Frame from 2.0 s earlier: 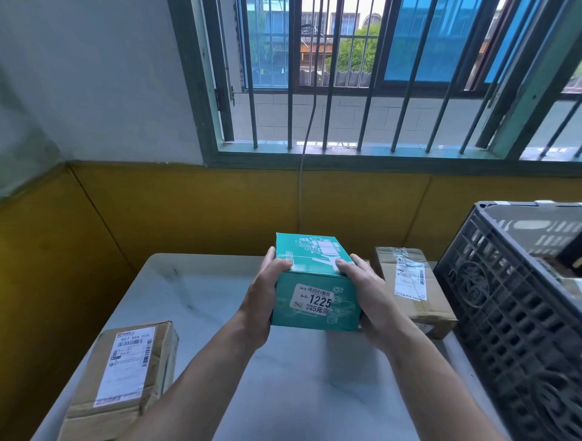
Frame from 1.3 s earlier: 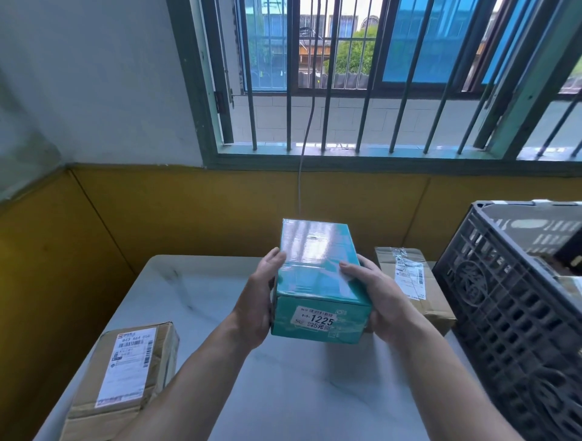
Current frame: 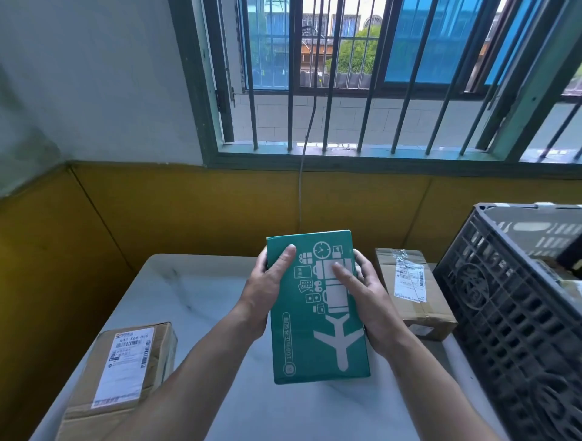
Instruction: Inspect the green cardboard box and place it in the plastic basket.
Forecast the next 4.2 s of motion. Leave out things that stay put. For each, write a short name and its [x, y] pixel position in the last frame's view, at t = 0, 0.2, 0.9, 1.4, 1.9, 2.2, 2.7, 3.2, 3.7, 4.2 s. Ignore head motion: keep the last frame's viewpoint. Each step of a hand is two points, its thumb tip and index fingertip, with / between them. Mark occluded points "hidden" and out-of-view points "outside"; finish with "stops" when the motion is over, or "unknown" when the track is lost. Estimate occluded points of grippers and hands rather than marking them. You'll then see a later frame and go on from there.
green cardboard box: [316, 306] [320, 307] [311, 298] [313, 293] [314, 285] [316, 289] [317, 286] [312, 283] [314, 279] [313, 277]
left hand: [295, 249]/[294, 251] [298, 251]/[295, 251] [288, 251]/[296, 250] [287, 254]/[285, 246] [279, 242]/[308, 268] [284, 255]/[282, 235] [296, 278]/[304, 269] [309, 263]/[300, 276] [308, 269]/[300, 267] [311, 260]/[312, 259]
right hand: [328, 266]/[346, 245] [334, 261]/[343, 244] [344, 263]/[327, 255] [337, 261]/[331, 249] [334, 265]/[334, 249] [344, 245]/[331, 253] [347, 251]/[332, 250] [326, 266]/[325, 249] [333, 265]/[353, 246] [314, 274]/[324, 255]

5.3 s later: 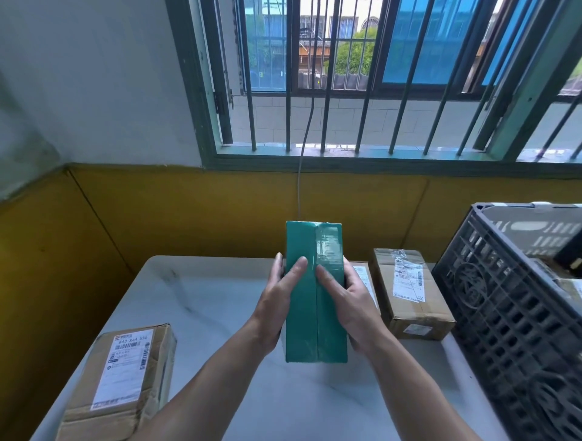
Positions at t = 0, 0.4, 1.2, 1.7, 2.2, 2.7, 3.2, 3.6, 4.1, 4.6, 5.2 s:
green cardboard box: [316, 291] [318, 303] [314, 286] [312, 282] [312, 279] [313, 287] [311, 289] [310, 278] [310, 279] [321, 280] [312, 288]
left hand: [309, 259]/[308, 251] [315, 259]/[316, 253] [307, 254]/[308, 241] [304, 258]/[297, 241] [305, 256]/[299, 241] [297, 241]/[290, 242] [293, 246]/[294, 244] [307, 264]/[298, 243] [302, 262]/[303, 245] [305, 276]/[304, 250] [306, 265]/[296, 246]
right hand: [315, 267]/[316, 252] [322, 261]/[322, 246] [322, 268]/[327, 240] [321, 260]/[329, 242] [320, 261]/[327, 246] [318, 263]/[328, 246] [323, 259]/[329, 256] [327, 265]/[329, 253] [326, 260]/[333, 253] [329, 260]/[342, 247] [333, 260]/[340, 252]

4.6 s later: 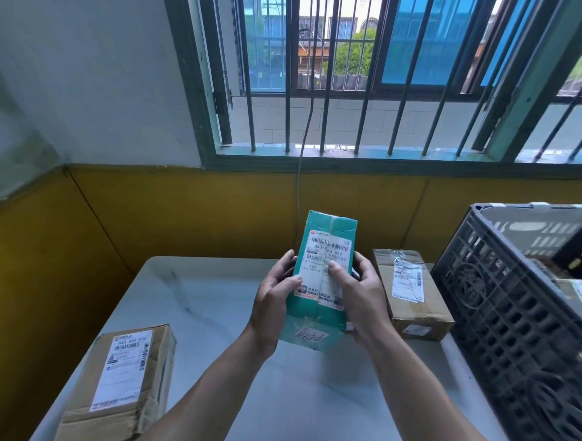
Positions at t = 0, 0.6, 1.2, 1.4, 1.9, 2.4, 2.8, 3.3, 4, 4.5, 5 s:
green cardboard box: [320, 280] [311, 288] [318, 308] [318, 312] [337, 285] [337, 274] [431, 232] outside [532, 248] [544, 256] [565, 251]
left hand: [304, 277]/[303, 250] [305, 266]/[295, 247] [316, 280]/[316, 259] [317, 281]/[319, 264] [274, 258]/[277, 247] [283, 247]/[283, 233] [389, 192]/[389, 183] outside/[560, 158] [551, 223]/[508, 212] [552, 220]/[511, 209] [543, 205]/[540, 199]
right hand: [329, 261]/[341, 247] [332, 260]/[339, 253] [348, 250]/[352, 235] [351, 254]/[350, 257] [392, 249]/[383, 268] [397, 242]/[389, 247] [567, 197]/[542, 220] outside outside outside outside

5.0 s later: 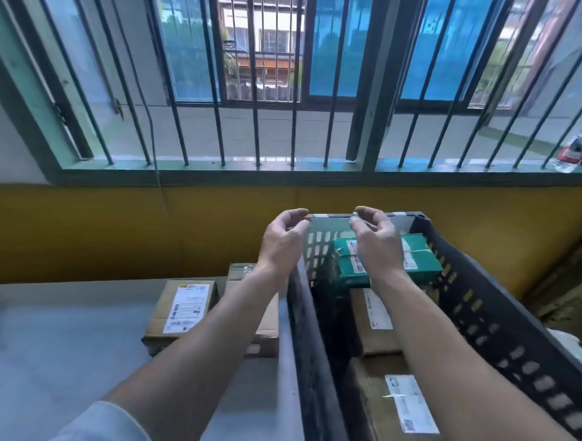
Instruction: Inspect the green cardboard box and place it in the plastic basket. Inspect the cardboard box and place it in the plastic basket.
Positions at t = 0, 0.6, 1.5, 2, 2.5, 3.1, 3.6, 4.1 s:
left hand: [305, 218]/[309, 212] [105, 254]/[116, 245] outside outside outside outside outside/[5, 285] outside
right hand: [355, 215]/[355, 207] [154, 248]/[156, 238] outside outside outside [22, 334]/[53, 294] [10, 324]/[56, 293] outside/[50, 281]

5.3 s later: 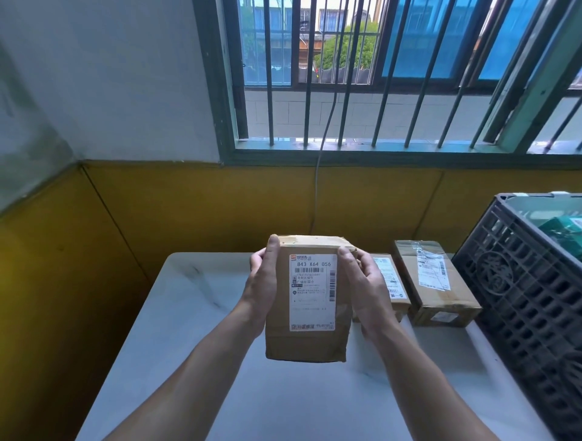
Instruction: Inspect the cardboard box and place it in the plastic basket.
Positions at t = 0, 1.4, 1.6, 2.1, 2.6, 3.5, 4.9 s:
worn brown cardboard box with white label: [309, 297] [310, 275] [309, 278] [310, 278] [310, 270] [312, 286] [307, 280]
left hand: [277, 230]/[284, 246] [271, 239]/[295, 257] [275, 245]/[295, 265] [293, 255]/[292, 239] [290, 263]/[287, 239] [285, 246]/[277, 249] [280, 258]/[277, 244]
right hand: [342, 248]/[338, 247] [333, 255]/[337, 242] [341, 247]/[336, 245] [339, 254]/[343, 246] [335, 258]/[331, 252] [335, 256]/[340, 250] [341, 248]/[334, 247]

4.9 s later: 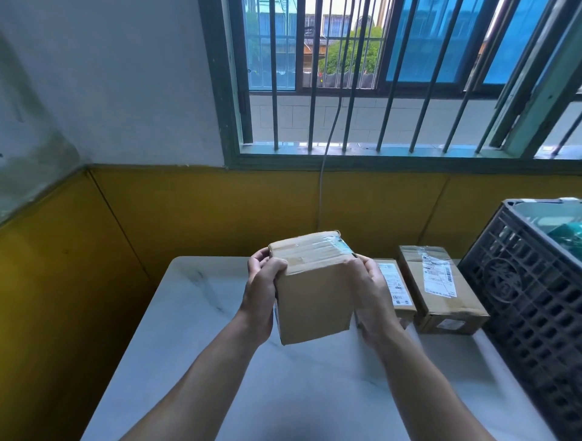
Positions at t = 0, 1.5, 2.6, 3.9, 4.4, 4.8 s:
left hand: [285, 264]/[282, 250] [275, 257]/[298, 270] [300, 280]/[302, 251] [304, 270]/[310, 254] [305, 273]/[299, 259] [312, 275]/[297, 256]
right hand: [346, 255]/[340, 254] [342, 261]/[336, 257] [337, 269]/[342, 252] [323, 274]/[332, 254] [323, 273]/[331, 258] [323, 271]/[330, 262]

